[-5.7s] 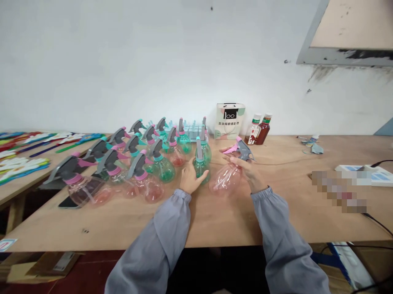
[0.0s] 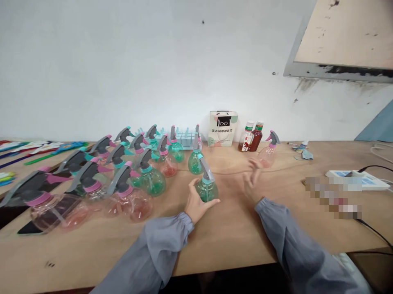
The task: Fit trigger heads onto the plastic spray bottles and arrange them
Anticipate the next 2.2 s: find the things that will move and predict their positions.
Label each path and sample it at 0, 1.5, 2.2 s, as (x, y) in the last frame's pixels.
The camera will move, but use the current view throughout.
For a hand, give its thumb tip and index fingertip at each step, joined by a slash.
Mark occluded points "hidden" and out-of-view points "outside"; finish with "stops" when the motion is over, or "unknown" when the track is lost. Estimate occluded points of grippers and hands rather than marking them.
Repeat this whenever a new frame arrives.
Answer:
green spray bottle with grey trigger: (206, 185) (227, 201) (228, 205)
green spray bottle with grey trigger: (196, 158) (194, 186) (196, 186)
left hand: (217, 199)/(198, 180) (205, 188)/(197, 180) (205, 189)/(197, 176)
right hand: (243, 171)/(251, 159) (229, 175)/(225, 168) (230, 182)/(228, 174)

